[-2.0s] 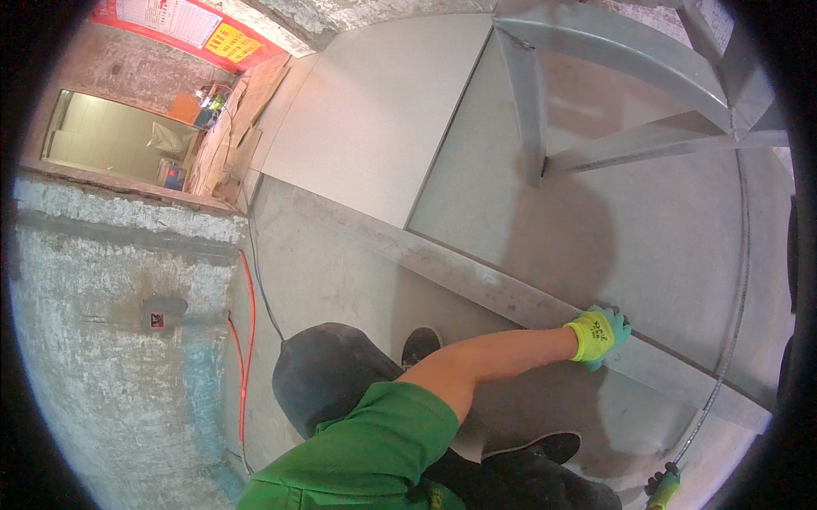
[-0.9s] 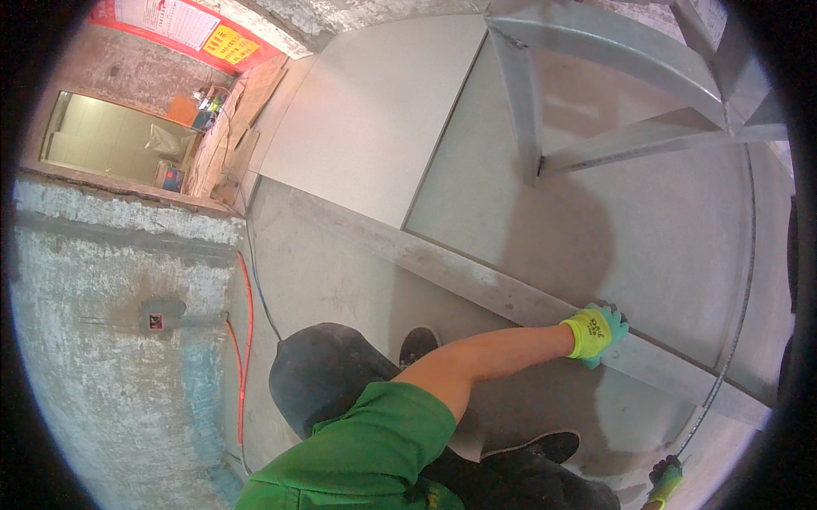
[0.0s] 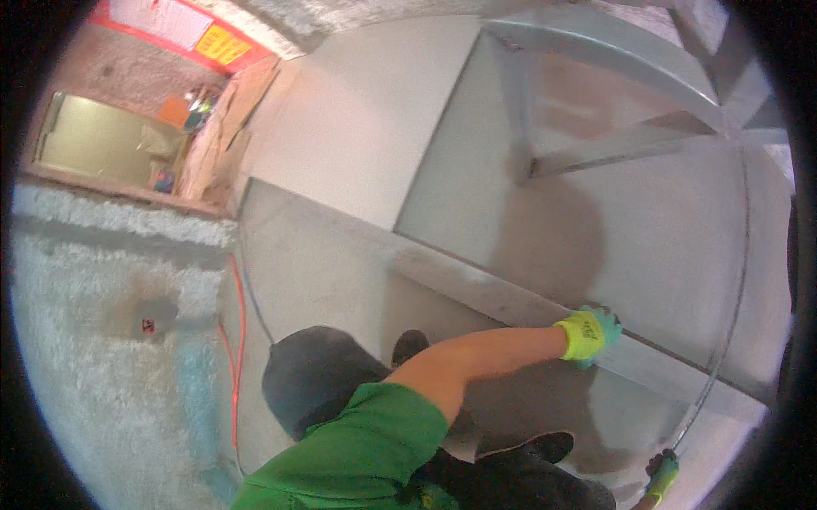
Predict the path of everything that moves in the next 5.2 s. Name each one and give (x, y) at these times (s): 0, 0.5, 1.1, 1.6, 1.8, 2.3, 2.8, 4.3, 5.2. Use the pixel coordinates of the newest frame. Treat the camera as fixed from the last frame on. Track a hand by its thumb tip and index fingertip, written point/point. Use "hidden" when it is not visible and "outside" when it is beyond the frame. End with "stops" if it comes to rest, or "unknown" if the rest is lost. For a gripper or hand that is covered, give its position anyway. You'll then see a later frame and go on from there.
long aluminum straightedge: (546, 314) (597, 345) (600, 345) (595, 342) (594, 342) (589, 343) (582, 385) (103, 488) hidden
thin steel ruler: (742, 280) (720, 314) (693, 325) (685, 320) (684, 321) (681, 318) (713, 413) hidden hidden
gray marker pen: hidden hidden (653, 434) (643, 432) (640, 431) (625, 465) outside hidden hidden
left hand: (585, 359)/(607, 333) (578, 355)/(599, 329) (571, 352)/(595, 316) (567, 352)/(592, 315) (572, 351)/(595, 318) (566, 351)/(586, 322) (533, 398)/(559, 357) unknown
right hand: (675, 451)/(664, 456) (672, 440)/(667, 438) (642, 436)/(640, 430) (631, 433)/(630, 427) (630, 433)/(628, 428) (625, 430)/(624, 426) (576, 507)/(578, 491) unknown

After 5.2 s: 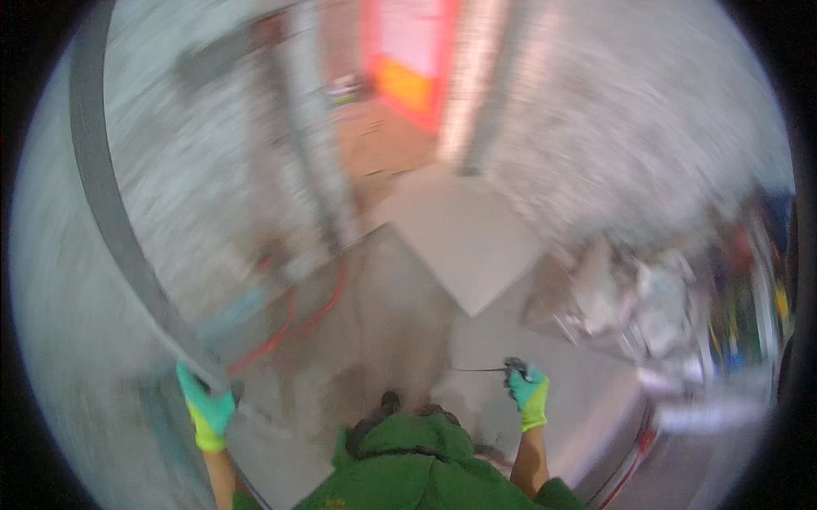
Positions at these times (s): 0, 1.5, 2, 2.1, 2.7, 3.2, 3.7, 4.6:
long aluminum straightedge: (160, 306) hidden hidden hidden outside stops
thin steel ruler: (485, 370) (249, 456) (198, 466) (191, 467) (196, 490) (254, 479) (307, 395) (400, 215)
gray marker pen: hidden hidden hidden hidden (208, 489) (325, 491) (474, 493) (528, 250)
right hand: (513, 372)/(508, 365) (245, 432)/(254, 431) (177, 435)/(183, 435) (173, 438)/(178, 438) (200, 493)/(203, 488) (308, 503)/(307, 504) (505, 468)/(491, 463) (532, 257)/(528, 247)

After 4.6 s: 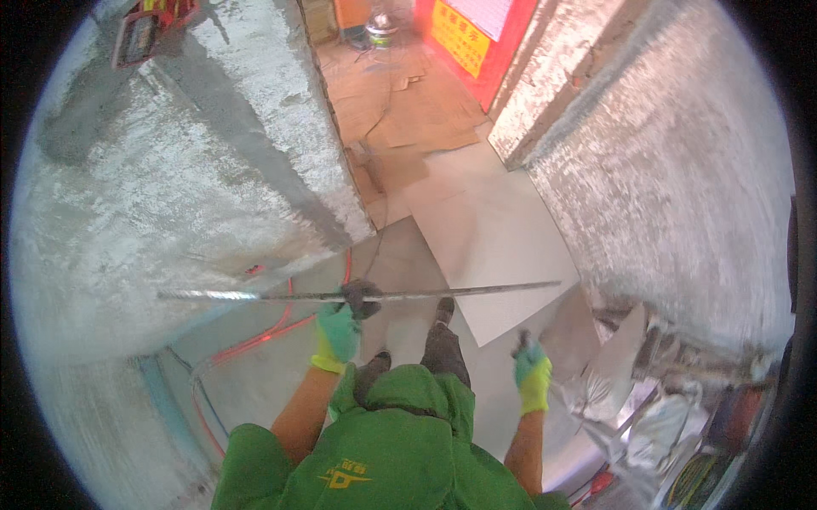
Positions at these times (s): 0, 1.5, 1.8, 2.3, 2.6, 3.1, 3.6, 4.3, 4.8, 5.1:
thin steel ruler: (361, 297) (431, 207) stops
gray marker pen: (523, 339) hidden hidden hidden hidden hidden hidden (445, 199) stops
left hand: (353, 298)/(360, 286) (385, 231)/(387, 229) (385, 231)/(385, 229) (385, 236)/(386, 233) (381, 234)/(381, 232) stops
right hand: (524, 352)/(526, 334) (454, 203)/(457, 200) (453, 201)/(455, 197) (451, 200)/(453, 197) stops

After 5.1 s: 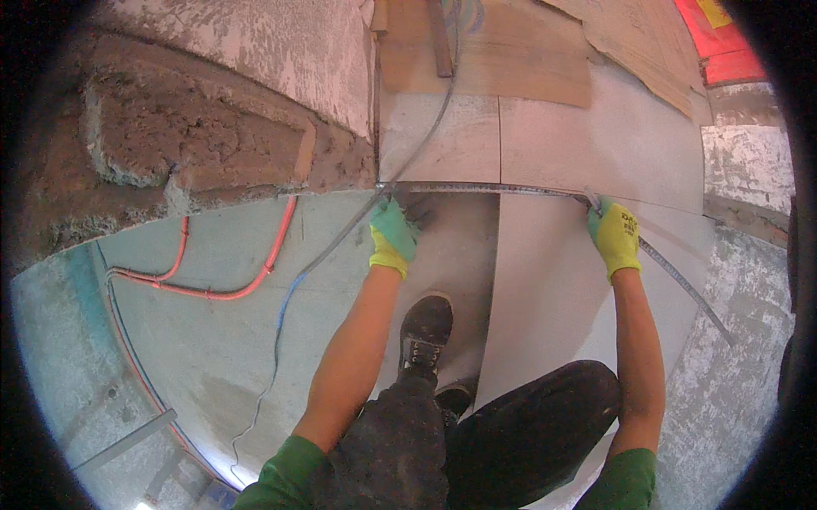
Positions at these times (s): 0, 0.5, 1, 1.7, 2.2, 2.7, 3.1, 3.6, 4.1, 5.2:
thin steel ruler: (555, 191) (556, 193) (555, 194) (559, 195) (561, 193) (547, 386) (725, 457) hidden hidden hidden
gray marker pen: (592, 199) (591, 200) (591, 201) (591, 201) (592, 202) (647, 269) (686, 337) (714, 421) hidden hidden
left hand: (392, 194)/(409, 183) (392, 193)/(406, 181) (388, 191)/(407, 181) (393, 192)/(405, 183) (410, 200)/(412, 186) (326, 268)/(370, 266) (689, 501)/(681, 483) unknown
right hand: (593, 210)/(598, 210) (592, 209)/(599, 213) (592, 212)/(599, 213) (592, 211)/(596, 213) (593, 212)/(598, 214) (565, 397)/(564, 394) unknown

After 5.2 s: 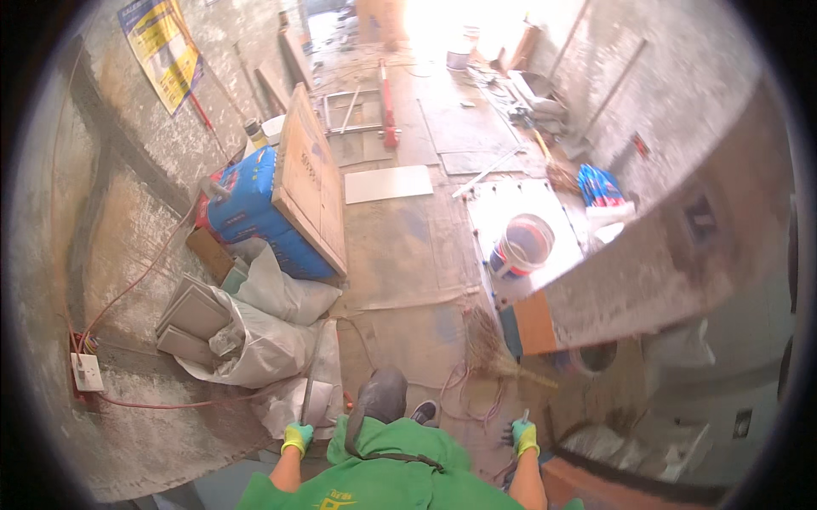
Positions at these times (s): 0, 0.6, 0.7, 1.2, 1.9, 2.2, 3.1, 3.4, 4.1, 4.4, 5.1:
thin steel ruler: (306, 402) (359, 201) (369, 178) (368, 194) (387, 71) (381, 86) (387, 34) (394, 39) (448, 60) (448, 61) (431, 73)
white bucket of water: (460, 52) (460, 52) (460, 52) (460, 52) (460, 52) (460, 52) (460, 52) (460, 52) (458, 53) (458, 53) (442, 60)
gray marker pen: (525, 417) (508, 314) (503, 297) (514, 124) hidden hidden (466, 52) (465, 44) (476, 61) (476, 60) (459, 68)
left hand: (309, 426)/(307, 429) (362, 207)/(363, 212) (371, 184)/(373, 190) (381, 202)/(378, 207) (395, 69)/(395, 73) (392, 85)/(392, 89) (391, 30)/(393, 32) (397, 35)/(398, 38) (447, 56)/(441, 59) (447, 57)/(441, 60) (434, 70)/(433, 74)
right hand: (513, 423)/(506, 425) (499, 318)/(498, 327) (494, 297)/(491, 304) (508, 128)/(504, 132) (478, 122)/(480, 127) (485, 67)/(483, 70) (461, 53)/(460, 55) (462, 44)/(461, 47) (474, 62)/(474, 64) (474, 61)/(474, 63) (459, 66)/(462, 70)

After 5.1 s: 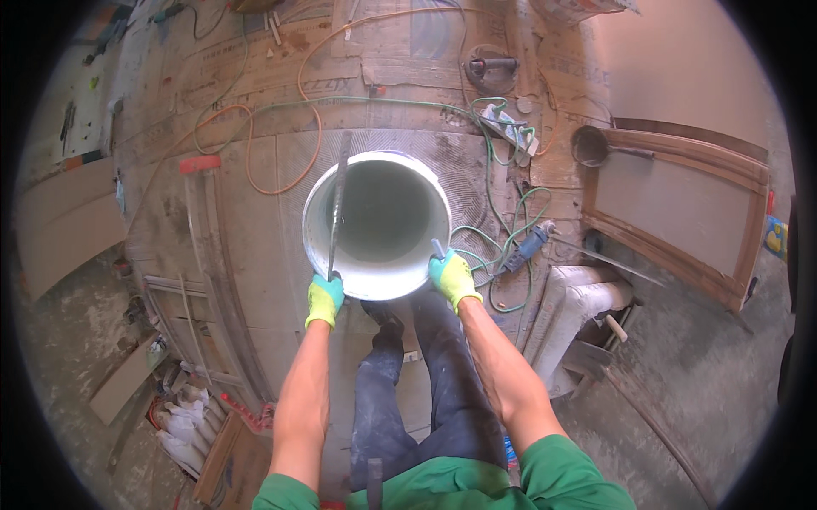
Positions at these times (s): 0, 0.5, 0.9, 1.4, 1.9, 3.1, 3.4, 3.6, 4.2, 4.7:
thin steel ruler: (332, 255) (316, 290) (285, 354) (294, 382) (558, 422) (676, 327) (682, 308) stops
white bucket of water: (377, 226) (356, 254) (347, 239) stops
gray marker pen: (438, 249) (418, 293) (468, 347) (532, 372) (601, 442) (681, 330) (660, 328) (611, 330) (659, 303) (713, 218)
left hand: (335, 273)/(334, 277) (322, 300)/(318, 304) (293, 364)/(296, 363) (311, 407)/(310, 398) (520, 423)/(523, 400) (386, 402)/(379, 390) (385, 412)/(376, 400) (385, 408)/(378, 399) (370, 239)/(367, 233) (372, 161)/(375, 166)
right hand: (436, 257)/(441, 260) (416, 302)/(418, 299) (461, 356)/(460, 347) (526, 380)/(518, 375) (596, 442)/(602, 427) (680, 332)/(678, 324) (657, 328)/(659, 319) (609, 328)/(605, 326) (654, 297)/(642, 291) (725, 204)/(714, 195)

